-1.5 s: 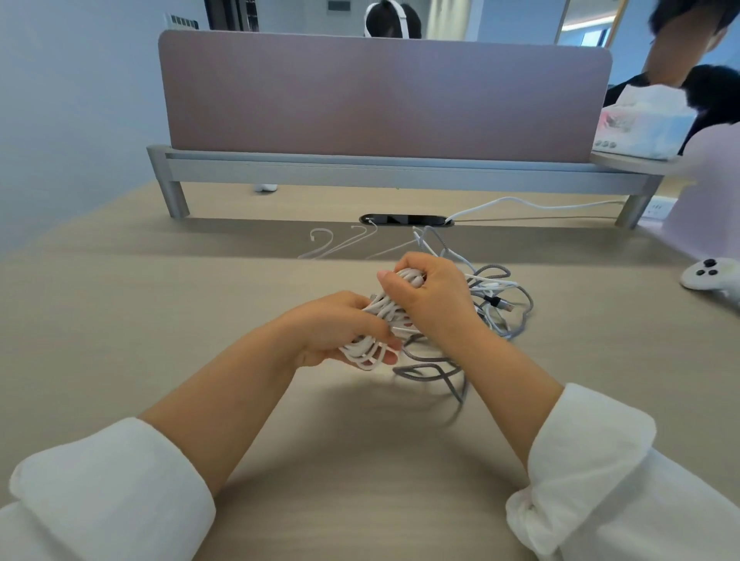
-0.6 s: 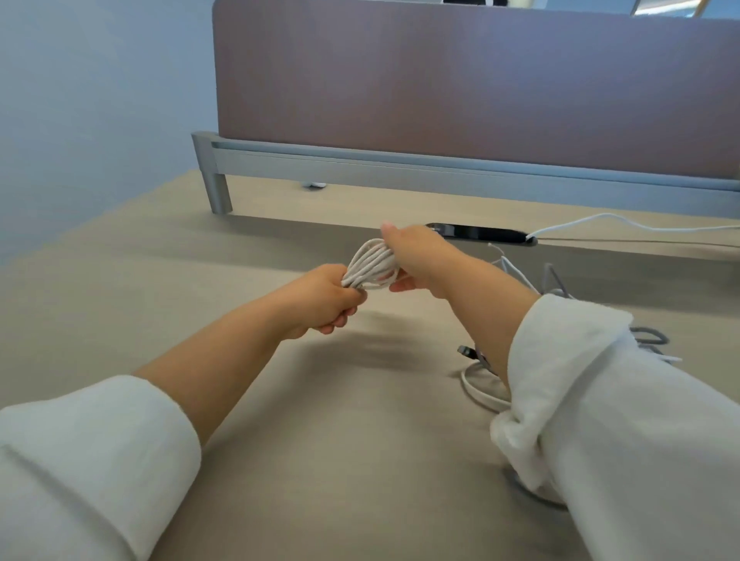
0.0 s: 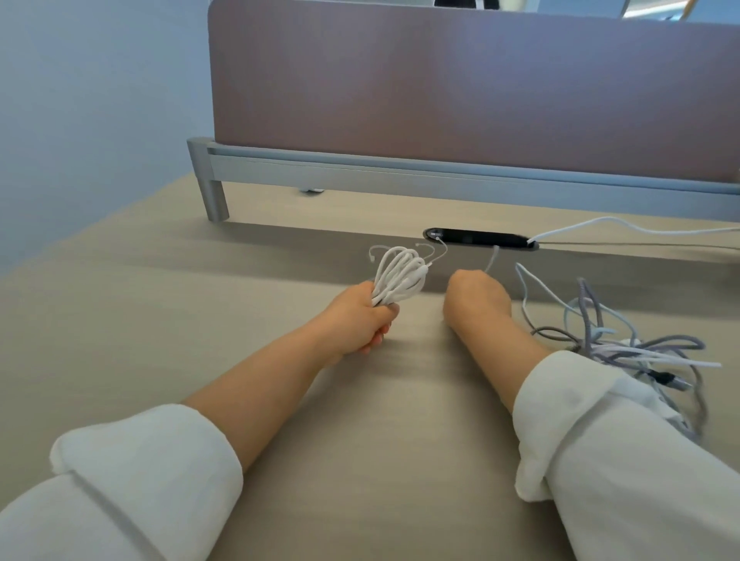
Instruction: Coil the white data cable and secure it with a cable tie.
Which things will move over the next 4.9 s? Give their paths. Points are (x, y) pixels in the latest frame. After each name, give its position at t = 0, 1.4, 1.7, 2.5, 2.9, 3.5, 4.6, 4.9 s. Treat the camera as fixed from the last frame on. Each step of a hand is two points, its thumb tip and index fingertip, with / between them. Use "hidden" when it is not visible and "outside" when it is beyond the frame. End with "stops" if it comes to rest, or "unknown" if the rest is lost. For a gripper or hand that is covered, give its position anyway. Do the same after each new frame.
coiled white data cable: (393, 283) (405, 314) (405, 319) (363, 312) (359, 308) (361, 310) (342, 315) (343, 316)
thin white cable tie: (493, 259) (441, 313) (359, 291) (363, 309) (366, 318) (378, 333) (372, 350) (383, 328)
left hand: (393, 305)/(390, 308) (418, 340)/(409, 353) (422, 344)/(420, 369) (378, 331)/(372, 337) (350, 324)/(341, 319) (342, 326)/(332, 315) (365, 339)/(363, 340) (364, 338)/(364, 337)
right hand: (466, 297)/(460, 293) (464, 331)/(455, 324) (421, 311)/(407, 325) (395, 338)/(384, 336) (382, 339)/(376, 342) (373, 334)/(371, 346) (402, 358)/(369, 352) (386, 337)/(373, 328)

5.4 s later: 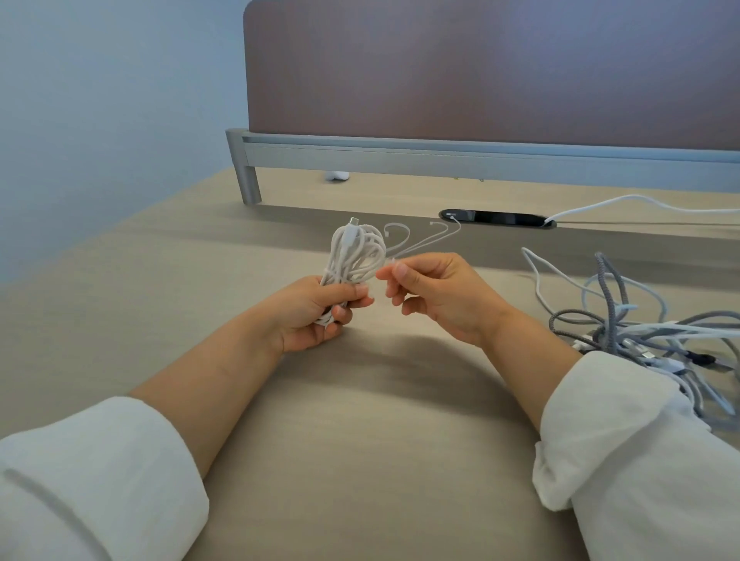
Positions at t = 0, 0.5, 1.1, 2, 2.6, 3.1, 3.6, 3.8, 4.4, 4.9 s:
coiled white data cable: (350, 267) (349, 267) (353, 267) (355, 268) (330, 247) (351, 263) (332, 266) (320, 275) (321, 273) (312, 267)
thin white cable tie: (380, 268) (373, 297) (375, 297) (370, 297) (371, 283) (368, 297) (361, 284) (358, 289) (364, 270) (348, 262)
left hand: (367, 293)/(366, 287) (369, 302)/(363, 296) (373, 299)/(370, 293) (374, 293)/(366, 296) (334, 255)/(321, 261) (356, 276)/(342, 278) (333, 275)/(337, 280) (333, 290)/(336, 279) (334, 273)/(324, 265) (328, 269)/(326, 265)
right hand: (388, 270)/(378, 277) (374, 304)/(375, 298) (379, 304)/(374, 292) (370, 301)/(369, 291) (394, 265)/(400, 261) (376, 292)/(378, 309) (379, 284)/(383, 304) (376, 286)/(379, 303) (383, 262)/(380, 262) (368, 250)/(369, 284)

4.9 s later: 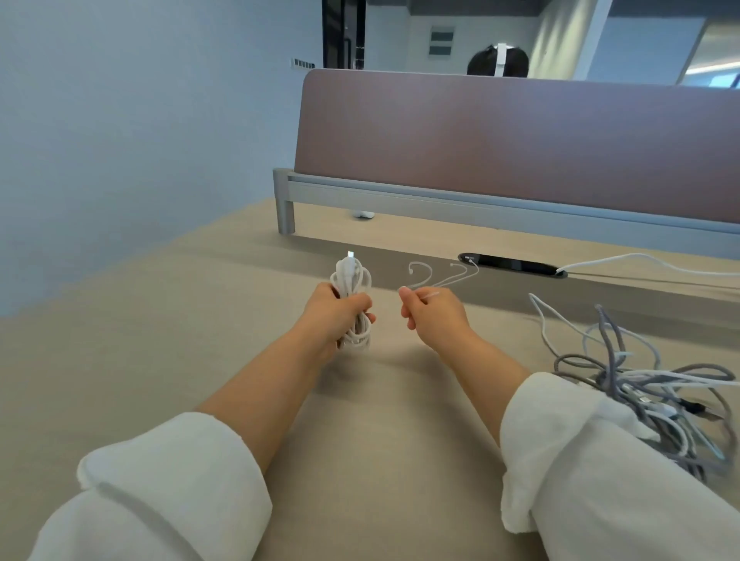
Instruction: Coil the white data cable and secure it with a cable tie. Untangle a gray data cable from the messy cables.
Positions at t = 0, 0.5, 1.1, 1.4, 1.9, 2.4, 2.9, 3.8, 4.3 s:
coiled white data cable: (353, 297) (302, 271) (297, 262) (287, 266) stops
thin white cable tie: (388, 296) (332, 278) (307, 277) (331, 291) stops
gray data cable: (610, 365) (610, 365) (610, 365) (610, 365) (610, 365) (564, 413) (505, 346) (535, 376) (513, 368)
tangle of gray and white cables: (642, 391) (642, 391) (642, 391) (642, 391) (649, 425) (687, 429) (694, 405) (678, 413) (682, 399)
left hand: (366, 300)/(365, 296) (315, 274)/(294, 267) (295, 274)/(291, 262) (329, 282)/(328, 262) (537, 420)/(547, 381) (564, 413)/(560, 406) (430, 292)/(448, 308) (539, 368)/(502, 396) (460, 340)/(436, 370)
right hand: (403, 286)/(403, 316) (352, 271)/(341, 292) (324, 264)/(326, 266) (356, 272)/(369, 261) (567, 352)/(557, 357) (608, 375)/(584, 359) (570, 379)/(574, 377) (566, 404)/(564, 399) (593, 378)/(583, 370)

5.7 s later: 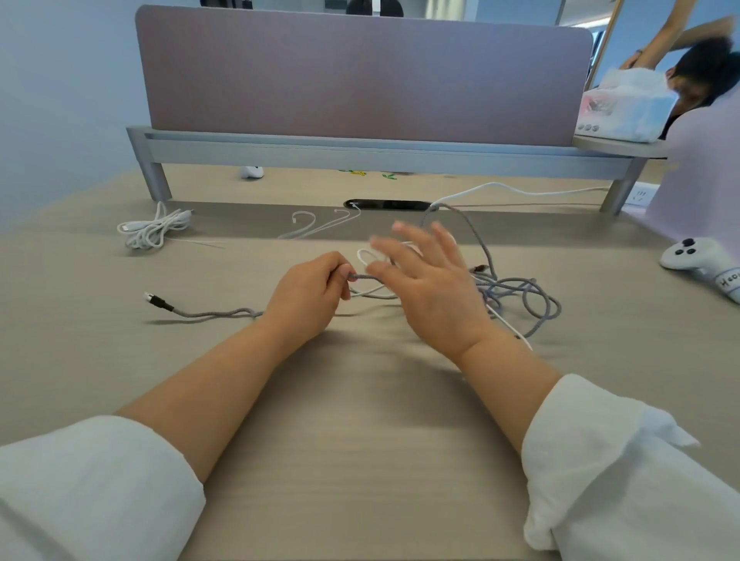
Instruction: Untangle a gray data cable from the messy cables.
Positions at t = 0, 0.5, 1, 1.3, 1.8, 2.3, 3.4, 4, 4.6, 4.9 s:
gray data cable: (364, 278) (369, 288) (391, 289) (375, 277) (389, 285) (353, 251) (361, 277) (260, 310) (249, 307) (243, 310)
tangle of gray and white cables: (480, 287) (479, 286) (475, 286) (468, 283) (446, 286) (411, 270) (421, 281) (400, 272) (390, 281) (385, 273)
left hand: (343, 261)/(351, 278) (326, 265)/(297, 285) (386, 277)/(376, 282) (347, 259)/(331, 279) (392, 284)/(377, 293) (336, 241)/(329, 263) (335, 259)/(329, 269) (365, 249)/(359, 263) (375, 263)/(338, 285) (353, 254)/(319, 279)
right hand: (404, 273)/(375, 261) (420, 296)/(423, 300) (395, 298)/(409, 304) (416, 289)/(417, 288) (394, 296)/(400, 297) (422, 279)/(421, 265) (409, 283)/(412, 285) (388, 278)/(411, 290) (387, 304)/(389, 289) (381, 290)/(406, 287)

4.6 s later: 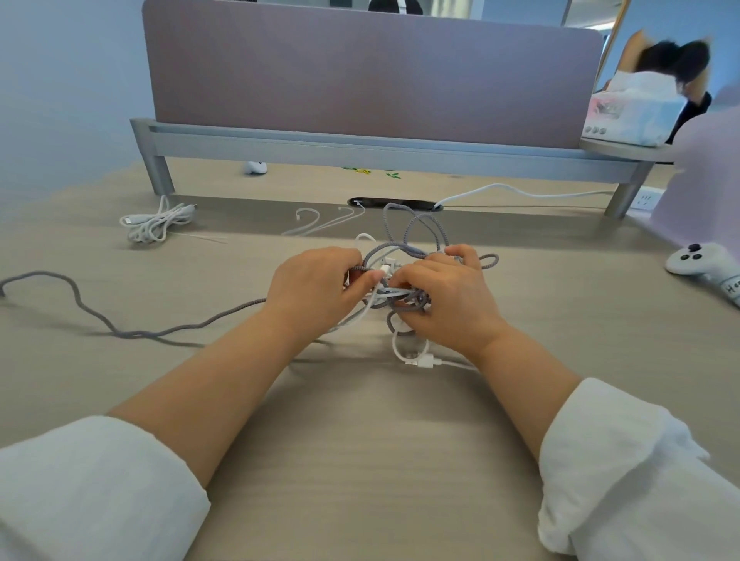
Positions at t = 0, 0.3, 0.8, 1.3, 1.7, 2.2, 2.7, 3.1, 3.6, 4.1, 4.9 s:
gray data cable: (254, 303) (249, 307) (255, 315) (253, 307) (240, 301) (254, 306) (239, 307) (204, 318) (226, 323) stops
tangle of gray and white cables: (399, 280) (394, 271) (399, 263) (398, 277) (409, 280) (427, 286) (427, 257) (434, 262) (408, 283) (389, 267) (397, 281)
left hand: (382, 262)/(345, 283) (360, 252)/(326, 276) (361, 240)/(358, 267) (376, 262)/(359, 290) (343, 245)/(332, 269) (392, 270)/(376, 269) (357, 224)/(352, 242) (332, 237)/(331, 245) (389, 272)/(381, 267) (358, 248)/(354, 257) (371, 258)/(368, 260)
right hand: (393, 303)/(395, 288) (387, 289)/(413, 286) (392, 274)/(425, 287) (383, 282)/(395, 280) (409, 277)/(402, 273) (414, 282)/(415, 292) (404, 272)/(421, 261) (406, 274)/(435, 268) (405, 264)/(415, 256) (425, 275)/(423, 261) (389, 290)/(381, 265)

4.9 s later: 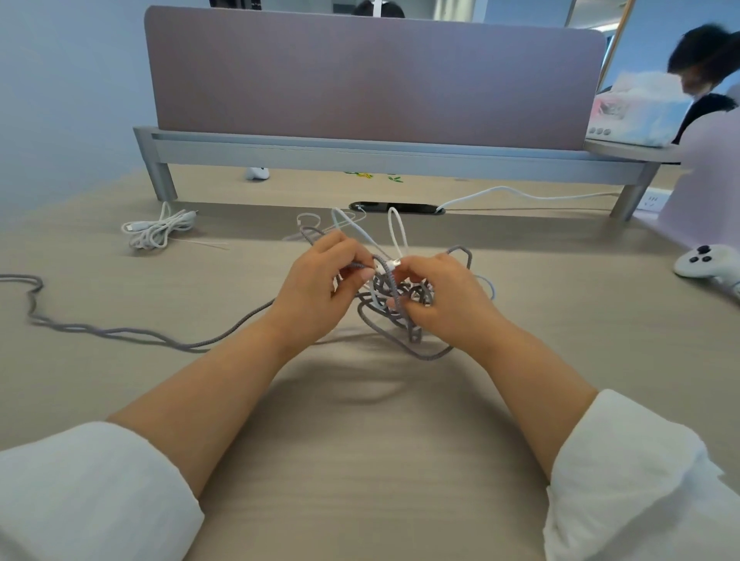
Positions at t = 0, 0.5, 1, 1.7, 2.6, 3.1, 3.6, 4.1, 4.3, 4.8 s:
gray data cable: (225, 333) (176, 358) (172, 368) (188, 367) (175, 372) (155, 378) (165, 368) (186, 358) (184, 358) (169, 367)
tangle of gray and white cables: (395, 287) (421, 253) (404, 294) (415, 309) (415, 305) (416, 308) (407, 296) (417, 313) (417, 317) (408, 313)
left hand: (369, 263)/(367, 266) (357, 246)/(359, 254) (373, 290)/(356, 311) (390, 308)/(386, 321) (373, 297)/(384, 308) (382, 280)/(382, 298) (359, 260)/(360, 275) (365, 293)/(376, 305) (362, 298)/(370, 311) (361, 286)/(345, 309)
right hand: (388, 296)/(380, 270) (436, 268)/(441, 262) (417, 291)/(394, 266) (402, 285)/(415, 302) (410, 262)/(405, 259) (410, 265)/(408, 274) (411, 255)/(416, 279) (417, 283)/(417, 272) (416, 285)/(411, 280) (439, 251)/(432, 234)

